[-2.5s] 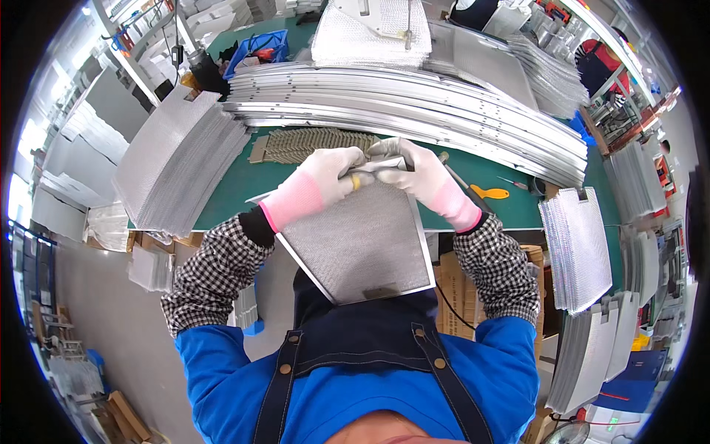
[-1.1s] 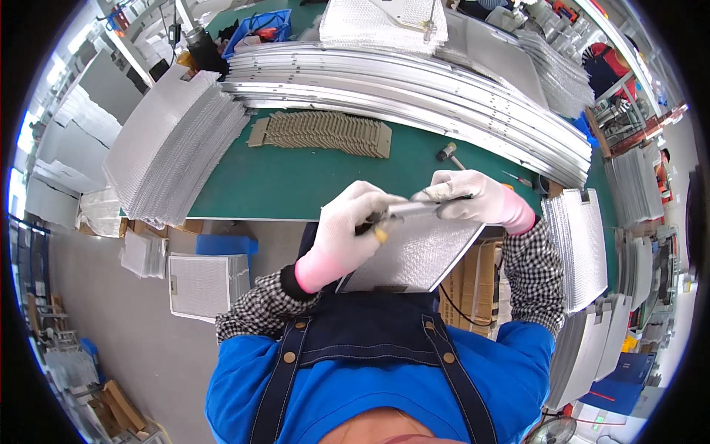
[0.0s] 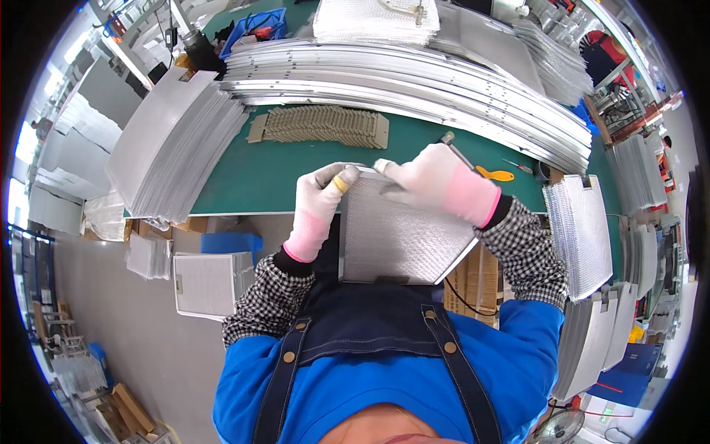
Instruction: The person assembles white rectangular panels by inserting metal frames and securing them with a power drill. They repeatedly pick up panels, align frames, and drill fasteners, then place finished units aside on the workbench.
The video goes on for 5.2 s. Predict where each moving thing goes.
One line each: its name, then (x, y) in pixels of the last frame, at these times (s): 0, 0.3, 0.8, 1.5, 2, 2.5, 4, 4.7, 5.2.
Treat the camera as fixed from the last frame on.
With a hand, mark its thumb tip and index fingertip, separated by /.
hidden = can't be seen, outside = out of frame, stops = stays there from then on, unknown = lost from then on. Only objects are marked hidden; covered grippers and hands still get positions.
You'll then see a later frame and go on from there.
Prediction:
framed mesh filter panel: (399, 231) (349, 159) (297, 126) (283, 133) (285, 132) (289, 125) (285, 129) (313, 202) (371, 202)
small mallet with black handle: (464, 159) (466, 160) (453, 145) (478, 61) (465, 167) stops
orange power drill with gray screw feeder: (410, 9) (410, 9) (410, 9) (410, 9) (410, 9) outside (345, 22) (344, 66) (359, 47)
left hand: (357, 168)/(361, 169) (397, 81)/(390, 71) (406, 117)/(392, 78) (401, 114)/(382, 94) (405, 118)/(390, 99) (407, 100)/(391, 94) (402, 109)/(391, 86) (205, 174)/(219, 165) (365, 172)/(362, 148)
right hand: (392, 193)/(384, 166) (440, 105)/(420, 104) (465, 122)/(450, 125) (456, 91)/(446, 66) (464, 83)/(479, 64) unknown

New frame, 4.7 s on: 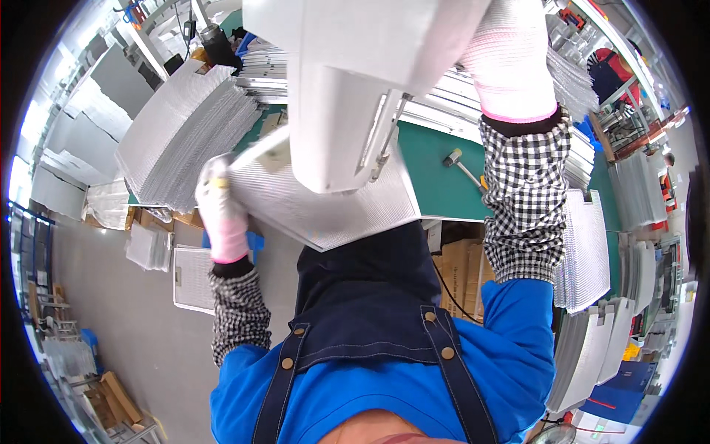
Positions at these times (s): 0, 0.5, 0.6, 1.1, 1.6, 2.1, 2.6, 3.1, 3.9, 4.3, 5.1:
framed mesh filter panel: (322, 200) (380, 205) (380, 204) (401, 223) (381, 221) (389, 230) (371, 189) (258, 167) (204, 285) (207, 280) (204, 269)
orange power drill with gray screw feeder: (372, 67) (379, 52) (379, 55) (400, 102) (422, 97) (486, 125) (409, 30) outside stops
left hand: (218, 163)/(232, 156) (374, 173)/(373, 151) (376, 172)/(376, 148) (364, 199)/(364, 182) (369, 190)/(374, 177) (381, 211)/(384, 193) (318, 159)/(293, 133) (208, 214)/(217, 207) (189, 326)/(199, 330) (195, 306)/(199, 318) (224, 38)/(224, 28)

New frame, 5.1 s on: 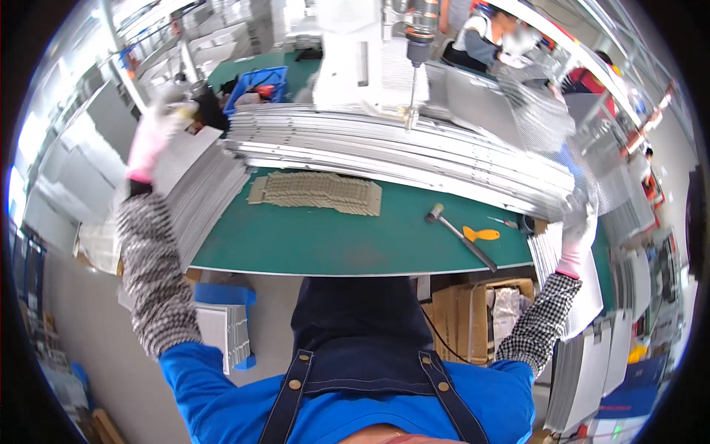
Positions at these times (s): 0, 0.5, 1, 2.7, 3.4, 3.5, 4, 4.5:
bunch of notched metal mesh sheets: (549, 144) (535, 172) (412, 228) (417, 251) (415, 249) (412, 251) (409, 255) (407, 255)
single notched metal mesh sheet: hidden hidden hidden (398, 52) (425, 58) (418, 53) (421, 63) (391, 118)
right hand: (589, 204)/(582, 186) (566, 212)/(571, 194) (483, 241)/(475, 224) (450, 83)/(466, 69) (464, 68)/(477, 69) (455, 70)/(471, 65) (470, 43)/(471, 40) (455, 117)/(452, 104)

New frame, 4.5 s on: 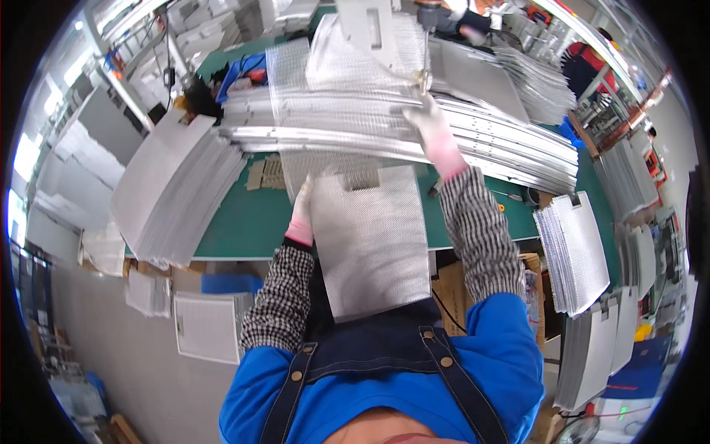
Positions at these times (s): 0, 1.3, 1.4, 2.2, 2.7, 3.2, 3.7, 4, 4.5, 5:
single notched metal mesh sheet: hidden (549, 84) (549, 84) (537, 65) (502, 97) (538, 88) (530, 82) (541, 61) (386, 253) (373, 259)
left hand: (308, 175)/(333, 171) (294, 175)/(334, 170) (297, 173)/(337, 170) (299, 173)/(338, 171) (296, 174)/(335, 171) (298, 173)/(338, 171) (292, 177)/(334, 171) stops
right hand: (404, 109)/(403, 94) (525, 117)/(532, 112) (530, 107)/(544, 106) (557, 108)/(555, 103) (516, 130)/(542, 122) (539, 109)/(540, 101) (530, 110)/(536, 108) (575, 100)/(574, 90) (437, 262)/(432, 241) (429, 267)/(423, 247)

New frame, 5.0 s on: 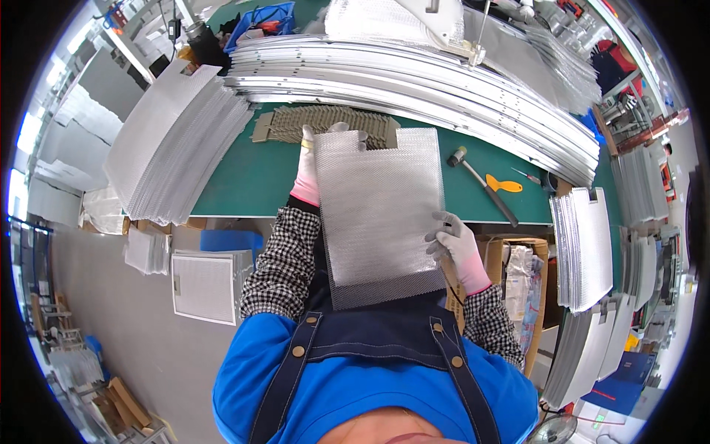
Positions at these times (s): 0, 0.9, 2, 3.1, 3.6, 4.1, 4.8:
bunch of notched metal mesh sheets: (379, 213) (382, 202) (381, 207) (390, 233) (371, 252) (334, 239) (384, 242)
single notched metal mesh sheet: (586, 244) (592, 245) (382, 214) hidden hidden hidden hidden
row of nested beige plastic handles: (324, 122) (324, 122) (324, 122) (324, 122) (324, 122) (353, 117) (421, 131)
left hand: (300, 126)/(348, 125) (304, 126)/(347, 120) (298, 124)/(345, 122) (319, 210)/(375, 169) (264, 255)/(315, 217) (225, 251)/(252, 217) (275, 244)/(324, 215)
right hand: (440, 237)/(435, 215) (580, 247)/(590, 235) (441, 193)/(435, 182) (416, 278)/(414, 265) (316, 132)/(304, 113) (286, 142)/(276, 126) (361, 149)/(346, 120)

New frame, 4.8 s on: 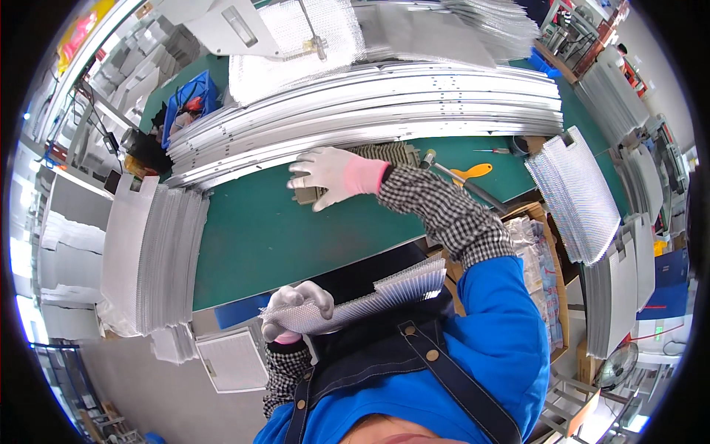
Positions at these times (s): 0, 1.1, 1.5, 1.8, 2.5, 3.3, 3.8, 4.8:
bunch of notched metal mesh sheets: (361, 302) (371, 291) (368, 282) (360, 265) (362, 262) (361, 267) (361, 265) (357, 262)
row of nested beige plastic handles: (366, 161) (338, 178) (336, 180) (307, 198) stops
beige plastic handle piece: hidden hidden (391, 158) (423, 116) (341, 194) (331, 197) stops
left hand: (263, 340)/(293, 300) (279, 299)/(308, 251) (281, 279)/(312, 225) (282, 242)/(304, 198) (271, 220)/(311, 194) (332, 222)/(310, 213) (333, 225)/(311, 215) (306, 209)/(304, 200)
right hand: (317, 204)/(290, 182) (386, 187)/(371, 138) (392, 182)/(376, 135) (425, 126)/(425, 113) (355, 187)/(349, 179) (346, 192)/(344, 188) (347, 190)/(339, 186) (359, 193)/(343, 174)

